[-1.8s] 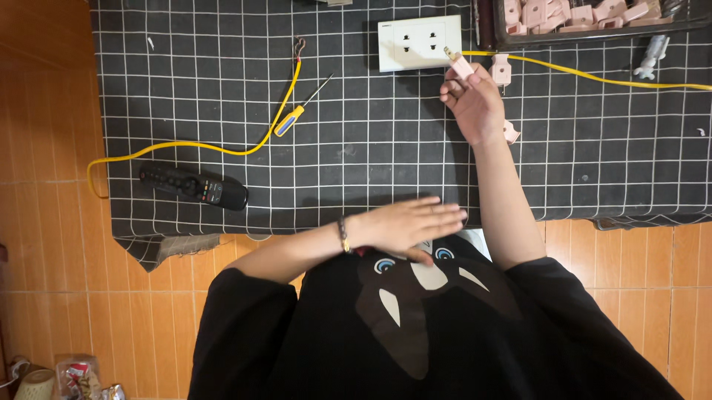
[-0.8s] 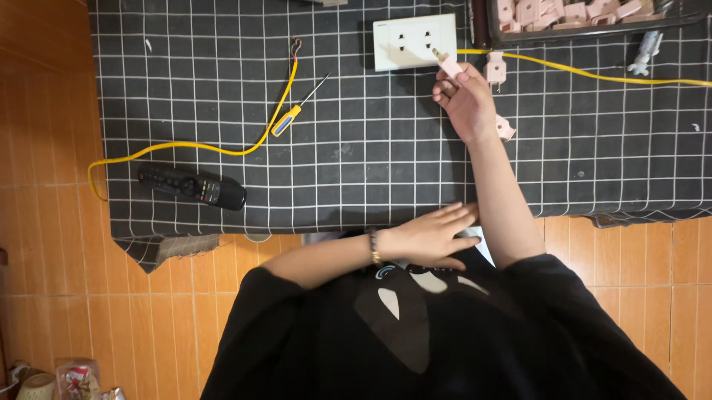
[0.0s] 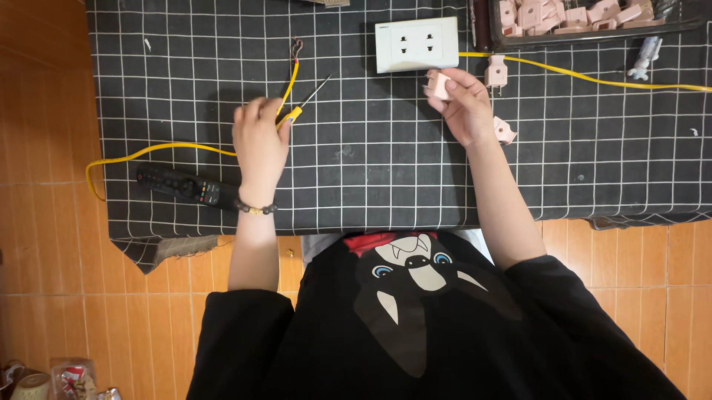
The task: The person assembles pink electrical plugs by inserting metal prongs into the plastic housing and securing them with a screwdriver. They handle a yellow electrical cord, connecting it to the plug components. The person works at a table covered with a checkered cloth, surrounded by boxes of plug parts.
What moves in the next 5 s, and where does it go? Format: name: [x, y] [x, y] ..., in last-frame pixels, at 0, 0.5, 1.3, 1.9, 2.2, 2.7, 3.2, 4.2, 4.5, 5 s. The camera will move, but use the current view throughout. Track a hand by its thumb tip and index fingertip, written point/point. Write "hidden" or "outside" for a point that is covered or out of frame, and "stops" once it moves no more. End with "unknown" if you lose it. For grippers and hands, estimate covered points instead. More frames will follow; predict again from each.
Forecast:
yellow and blue screwdriver: [296, 113] [307, 82] [382, 102] [388, 104] [386, 102] [384, 103] [378, 101] [371, 95] [379, 102] [384, 106]
pink plug housing: [442, 87] [432, 86] [448, 72] [450, 79] [440, 77] [435, 78] [432, 87] [444, 72] [440, 74] [437, 77]
left hand: [289, 124]/[287, 106] [303, 91]/[310, 73] [386, 105]/[388, 94] [389, 110]/[389, 98] [387, 107]/[387, 96] [382, 108]/[386, 103] [376, 99]/[376, 94] [373, 101]/[374, 87] [378, 107]/[384, 98] [384, 112]/[385, 102]
right hand: [444, 81]/[440, 67] [428, 94]/[430, 58] [458, 75]/[444, 50] [438, 83]/[437, 65] [442, 85]/[434, 65] [433, 87]/[433, 63] [423, 97]/[433, 69] [450, 77]/[436, 60] [445, 81]/[433, 63] [440, 85]/[434, 62]

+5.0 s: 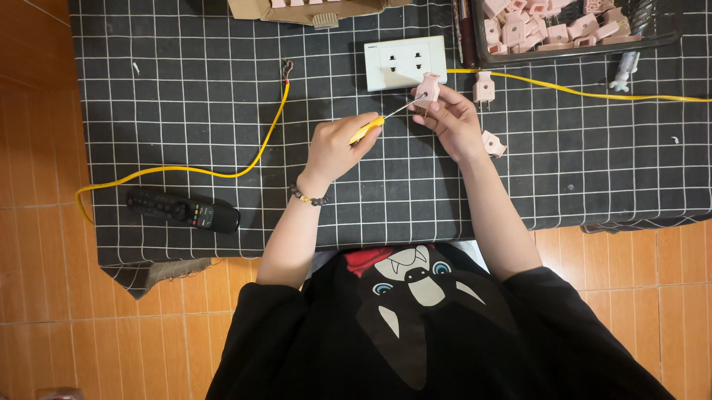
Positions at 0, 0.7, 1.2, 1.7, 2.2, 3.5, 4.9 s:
yellow and blue screwdriver: [376, 123] [372, 119] [367, 123] [367, 120] [357, 114] [362, 121] [367, 126]
left hand: [376, 128]/[377, 119] [372, 125]/[375, 108] [358, 110]/[363, 116] [360, 121]/[364, 109] [350, 112]/[356, 109] [357, 121]/[360, 105] [368, 123]/[365, 114]
right hand: [430, 100]/[423, 78] [427, 104]/[428, 83] [412, 115]/[422, 89] [412, 115]/[426, 88] [407, 120]/[421, 93] [408, 115]/[422, 88] [422, 98]/[433, 79]

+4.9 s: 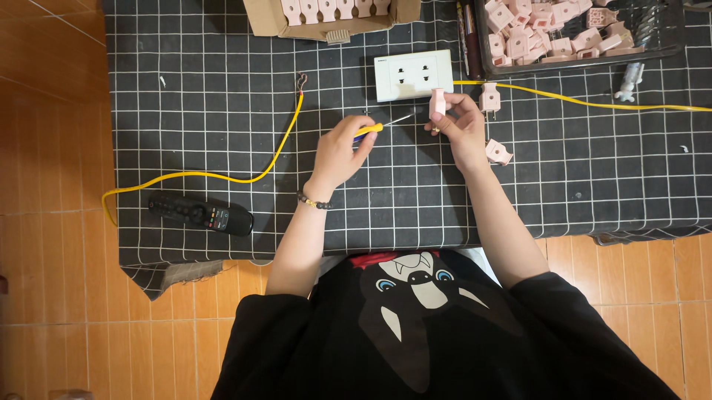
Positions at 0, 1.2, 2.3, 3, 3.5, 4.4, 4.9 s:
yellow and blue screwdriver: [375, 129] [374, 147] [374, 147] [374, 147] [374, 147] hidden hidden
pink plug housing: [437, 104] [402, 140] [432, 113] [442, 115] [432, 115] [420, 110] [420, 110]
pink plug cover: hidden [397, 137] [344, 116] stops
brass plug prong: hidden hidden [420, 151] [420, 151] [414, 148] [402, 142] [405, 141]
left hand: [377, 132]/[374, 123] [393, 140]/[402, 123] [347, 126]/[349, 102] [397, 154]/[403, 143] [410, 156]/[413, 156] [400, 142]/[393, 139] [404, 149]/[402, 142]
right hand: [429, 108]/[439, 90] [398, 147]/[394, 125] [436, 114]/[425, 97] [429, 115]/[436, 100] [422, 115]/[427, 108] [401, 143]/[398, 133] [403, 143]/[400, 135]

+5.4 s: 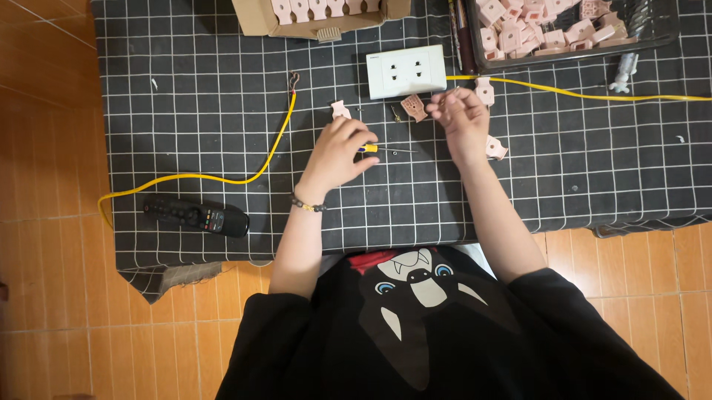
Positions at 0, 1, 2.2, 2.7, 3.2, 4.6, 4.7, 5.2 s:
yellow and blue screwdriver: [370, 148] [363, 134] [364, 142] [366, 136] [364, 143] [348, 126] stops
brass plug prong: [442, 101] [434, 109] [419, 121] [421, 120] [418, 121] [397, 138] stops
brass plug prong: [395, 114] [395, 114] [395, 114] [395, 114] [395, 114] [396, 112] [396, 113] [410, 123]
left hand: [374, 157]/[374, 140] [363, 132]/[363, 121] [363, 130]/[370, 128] [362, 129]/[368, 121] [364, 127]/[369, 125] [358, 116]/[347, 115] stops
right hand: [449, 91]/[444, 89] [438, 97]/[433, 91] [416, 111]/[415, 108] [418, 109]/[417, 106] [414, 109]/[414, 106] [387, 137]/[387, 123] [391, 135]/[390, 124] [407, 125]/[407, 111]

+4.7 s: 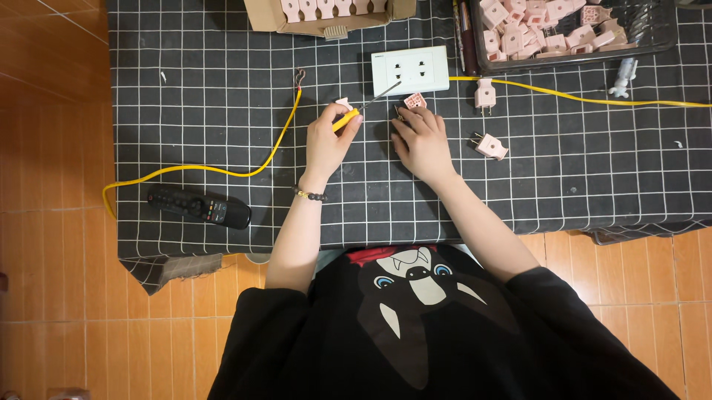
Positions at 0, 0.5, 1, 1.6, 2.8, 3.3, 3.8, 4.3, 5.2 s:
yellow and blue screwdriver: [352, 114] [353, 116] [353, 120] [355, 122] [359, 133] stops
brass plug prong: [398, 110] [412, 120] [415, 118] [425, 114] [426, 113] [420, 115] stops
left hand: [362, 113]/[351, 112] [363, 116]/[353, 115] [365, 119]/[355, 117] [367, 123]/[357, 119] [370, 133]/[374, 120] [368, 131]/[374, 121] [362, 125]/[367, 120] [360, 124]/[365, 125] [365, 126]/[366, 132]
right hand: [393, 132]/[392, 121] [408, 123]/[409, 109] [410, 115]/[414, 108] [416, 108]/[422, 107] [428, 105]/[427, 101] [421, 109]/[423, 107] [414, 111]/[415, 110] stops

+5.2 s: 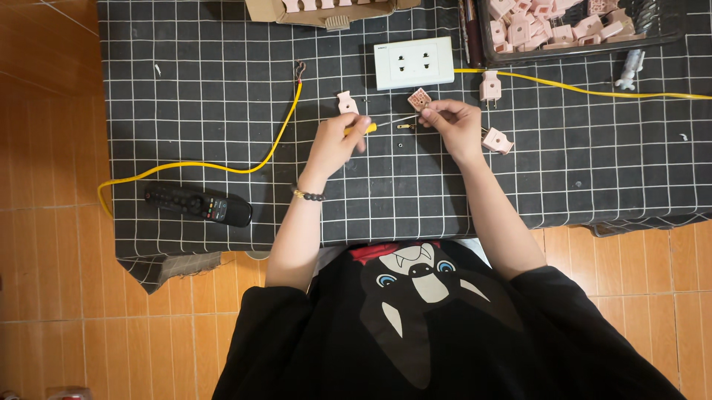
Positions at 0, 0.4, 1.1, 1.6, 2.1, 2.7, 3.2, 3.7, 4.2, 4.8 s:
brass plug prong: [422, 113] [425, 111] [404, 131] [393, 127] [391, 125] [398, 141] [419, 118] [429, 112] [425, 109] [418, 113]
yellow electrical cord: [211, 164] [211, 164] [211, 164] [211, 164] [211, 164] [211, 164] [213, 167] [235, 147] [252, 142] [259, 145]
left hand: [370, 121]/[370, 127] [358, 127]/[356, 121] [392, 133]/[401, 132] [383, 124]/[389, 123] [380, 122]/[387, 121] [387, 133]/[395, 136] [297, 107]/[297, 91] [372, 107]/[377, 99] [403, 123]/[407, 110] [405, 122]/[411, 115]
right hand: [418, 105]/[420, 101] [422, 101]/[427, 95] [394, 140]/[397, 104] [419, 104]/[426, 93] [419, 114]/[429, 94] [398, 134]/[399, 152] [418, 117]/[412, 112] [431, 100]/[422, 94] [431, 100]/[428, 96] [422, 106]/[420, 104]

